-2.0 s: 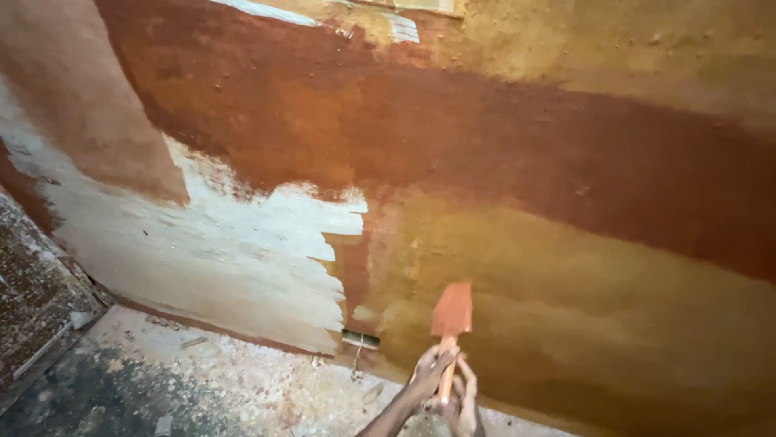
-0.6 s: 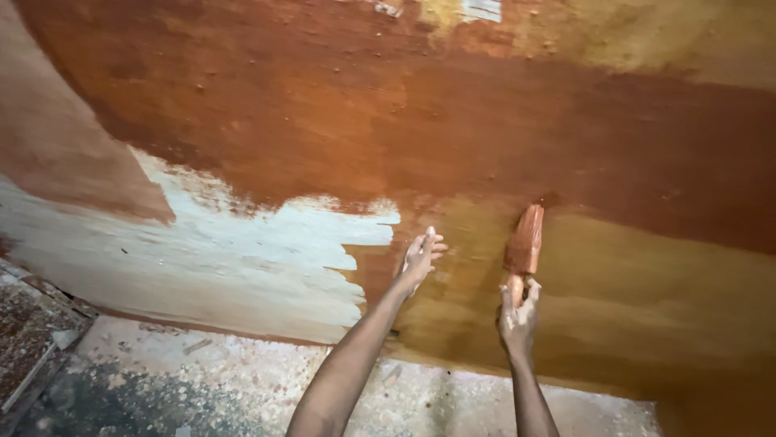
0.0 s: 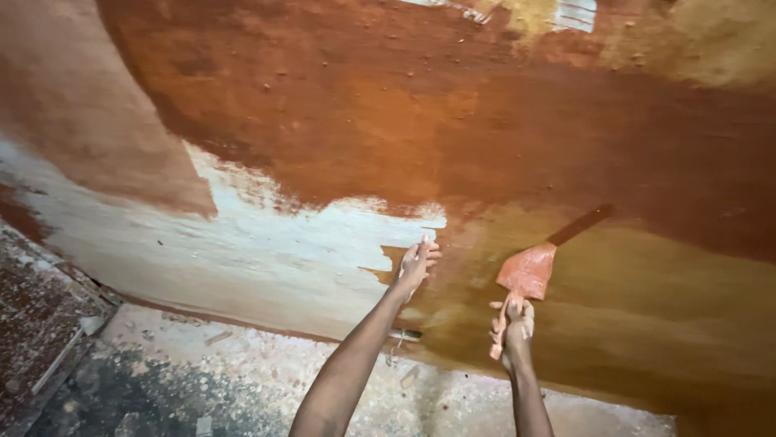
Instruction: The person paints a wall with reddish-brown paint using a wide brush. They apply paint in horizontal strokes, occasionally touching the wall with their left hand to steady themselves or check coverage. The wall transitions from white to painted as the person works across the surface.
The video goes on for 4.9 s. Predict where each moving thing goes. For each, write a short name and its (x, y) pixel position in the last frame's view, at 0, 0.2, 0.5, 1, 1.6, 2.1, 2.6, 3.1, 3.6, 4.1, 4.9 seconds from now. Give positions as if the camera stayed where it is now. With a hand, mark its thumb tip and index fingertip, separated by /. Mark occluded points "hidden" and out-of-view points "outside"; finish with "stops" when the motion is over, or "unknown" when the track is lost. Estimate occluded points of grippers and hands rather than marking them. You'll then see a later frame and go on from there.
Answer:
wide orange paintbrush: (519, 291) (497, 284) (452, 271) (411, 259) (403, 255) (355, 250) (298, 233) (243, 222) (194, 221) (199, 161) (237, 211)
left hand: (425, 238)/(435, 247) (412, 237)/(424, 247) (387, 236)/(399, 245) (398, 250)/(400, 257) (395, 258)/(400, 268) (343, 249)/(352, 258) (275, 226)/(294, 238) (210, 213)/(232, 230) (180, 229)/(200, 232) (192, 189)/(217, 187) (239, 227)/(258, 232)
right hand: (515, 299)/(512, 301) (494, 289)/(489, 291) (450, 277)/(444, 279) (405, 267)/(401, 271) (397, 264)/(395, 263) (344, 256)/(347, 248) (284, 237)/(300, 230) (225, 226)/(246, 220) (183, 244)/(206, 233) (182, 198)/(208, 176) (224, 235)/(239, 225)

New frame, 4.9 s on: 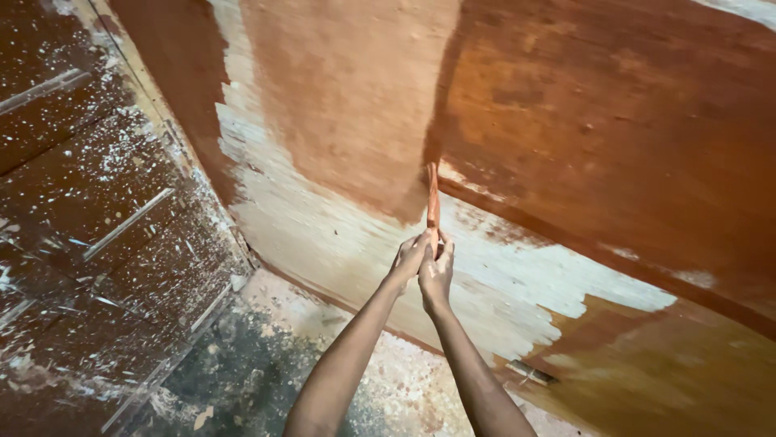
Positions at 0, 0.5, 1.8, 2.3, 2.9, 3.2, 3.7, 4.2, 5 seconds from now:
wide orange paintbrush: (433, 218) (502, 241) outside (700, 346) outside (744, 354) outside outside (742, 335)
left hand: (427, 234)/(436, 241) (496, 255)/(502, 264) (651, 306)/(634, 312) (635, 294)/(624, 299) (647, 298)/(638, 303) (654, 294)/(644, 299) (658, 293)/(645, 298) (656, 294)/(648, 297) (685, 283)/(669, 284)
right hand: (430, 241)/(437, 233) (504, 262)/(507, 259) outside (689, 384)/(704, 357) outside (737, 399)/(754, 369) (767, 376)/outside outside (734, 387)/(750, 344)

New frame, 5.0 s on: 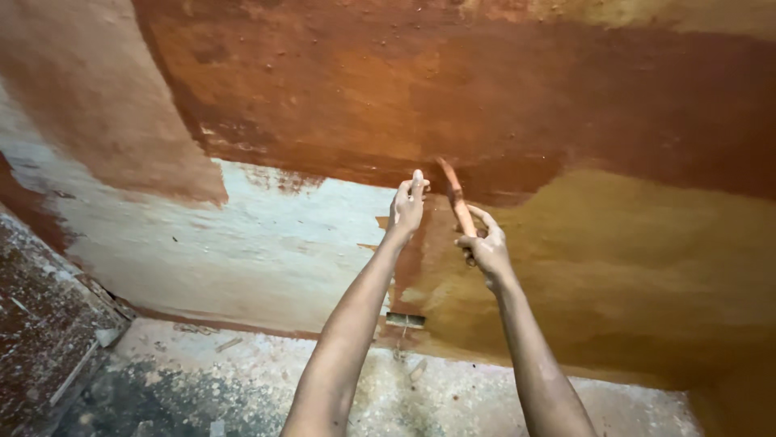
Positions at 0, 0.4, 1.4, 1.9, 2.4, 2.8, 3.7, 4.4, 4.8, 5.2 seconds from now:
wide orange paintbrush: (458, 202) (560, 203) (520, 214) (514, 212) (448, 216) (521, 222) (541, 239) (512, 223) (498, 222) (544, 229)
left hand: (419, 175)/(425, 184) (407, 181)/(417, 196) (409, 177)/(416, 177) (405, 165)/(423, 173) (407, 177)/(427, 187) (391, 183)/(411, 194) (389, 191)/(401, 200) (381, 191)/(383, 197) (389, 195)/(392, 201) (402, 200)/(407, 208)
right hand: (461, 242)/(469, 208) (534, 229)/(562, 212) (498, 237)/(522, 225) (499, 246)/(523, 228) (450, 256)/(461, 228) (508, 251)/(531, 237) (533, 245)/(544, 253) (502, 252)/(520, 236) (491, 250)/(508, 237) (536, 259)/(556, 240)

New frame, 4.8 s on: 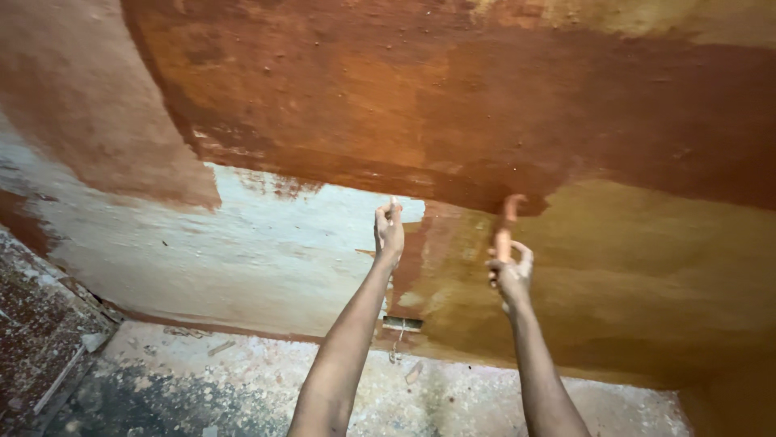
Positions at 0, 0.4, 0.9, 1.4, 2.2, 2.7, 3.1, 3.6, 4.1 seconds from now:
wide orange paintbrush: (504, 231) (551, 237) (527, 236) (599, 251) (616, 275) (546, 245) (663, 260) (595, 245) (603, 263)
left hand: (394, 201)/(396, 207) (408, 207)/(411, 214) (442, 206)/(444, 210) (453, 205)/(456, 212) (438, 214)/(441, 221) (470, 223)/(472, 229) (498, 230)/(496, 235) (525, 230)/(522, 235) (546, 225)/(541, 231)
right hand: (497, 259)/(514, 246) (543, 268)/(562, 249) (525, 274)/(536, 249) (581, 272)/(606, 265) (595, 281)/(622, 282) (557, 285)/(559, 255) (639, 279)/(668, 271) (584, 279)/(598, 253) (616, 308)/(613, 273)

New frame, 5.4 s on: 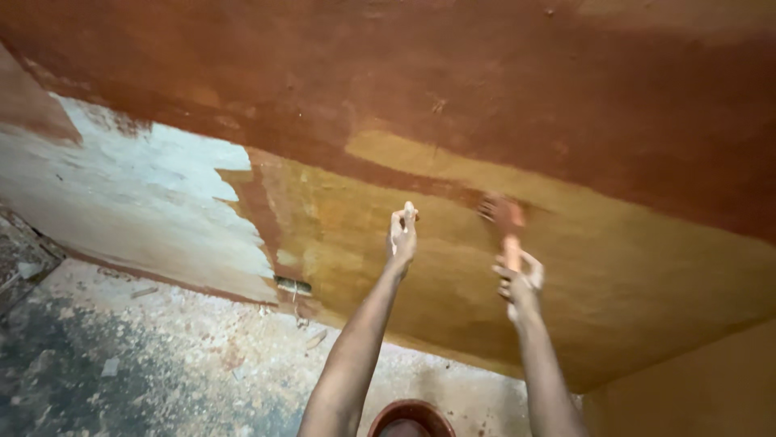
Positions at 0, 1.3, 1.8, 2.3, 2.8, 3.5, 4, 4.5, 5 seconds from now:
wide orange paintbrush: (510, 238) (479, 231) (570, 232) (585, 238) (500, 243) (516, 232) (594, 227) (500, 234) (489, 223)
left hand: (409, 207)/(413, 216) (433, 183)/(436, 189) (452, 180)/(453, 189) (458, 189)/(458, 198) (456, 185)/(457, 187) (438, 196)/(441, 193) (434, 200)/(439, 202) (435, 209)/(441, 211) (425, 203)/(431, 200)
right hand: (500, 267)/(521, 253) (480, 272)/(493, 250) (547, 249)/(572, 248) (562, 261)/(590, 254) (499, 282)/(512, 260) (512, 268)/(529, 249) (573, 260)/(599, 250) (504, 271)/(515, 248) (487, 257)/(501, 237)

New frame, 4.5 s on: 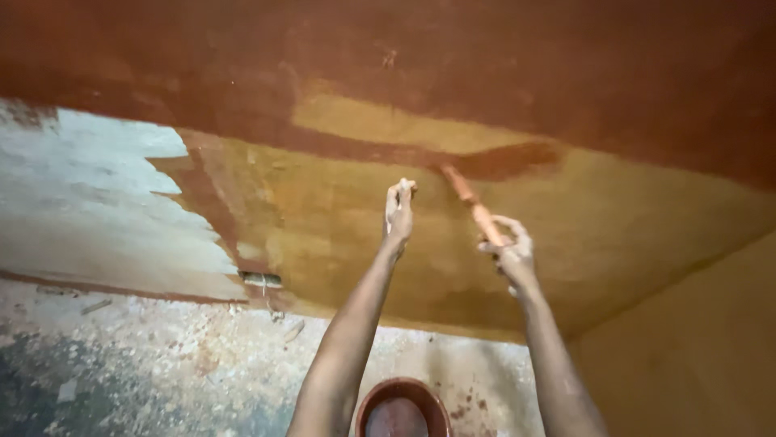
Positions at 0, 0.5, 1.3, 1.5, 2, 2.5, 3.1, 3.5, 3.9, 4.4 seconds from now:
wide orange paintbrush: (475, 208) (463, 197) (465, 203) (501, 189) (489, 200) (565, 182) (534, 180) (479, 199) (541, 181) (464, 209)
left hand: (406, 188)/(413, 189) (394, 183)/(401, 179) (412, 180)/(415, 130) (395, 180)/(418, 139) (397, 176)/(428, 139) (394, 179)/(428, 139) (392, 177)/(427, 137) (396, 176)/(428, 139) stops
right hand: (483, 247)/(492, 221) (464, 233)/(476, 211) (477, 244)/(482, 218) (501, 227)/(514, 207) (475, 245)/(498, 211) (526, 218)/(569, 193) (513, 213)/(542, 184) (468, 236)/(485, 203) (521, 209)/(552, 184) (463, 244)/(469, 210)

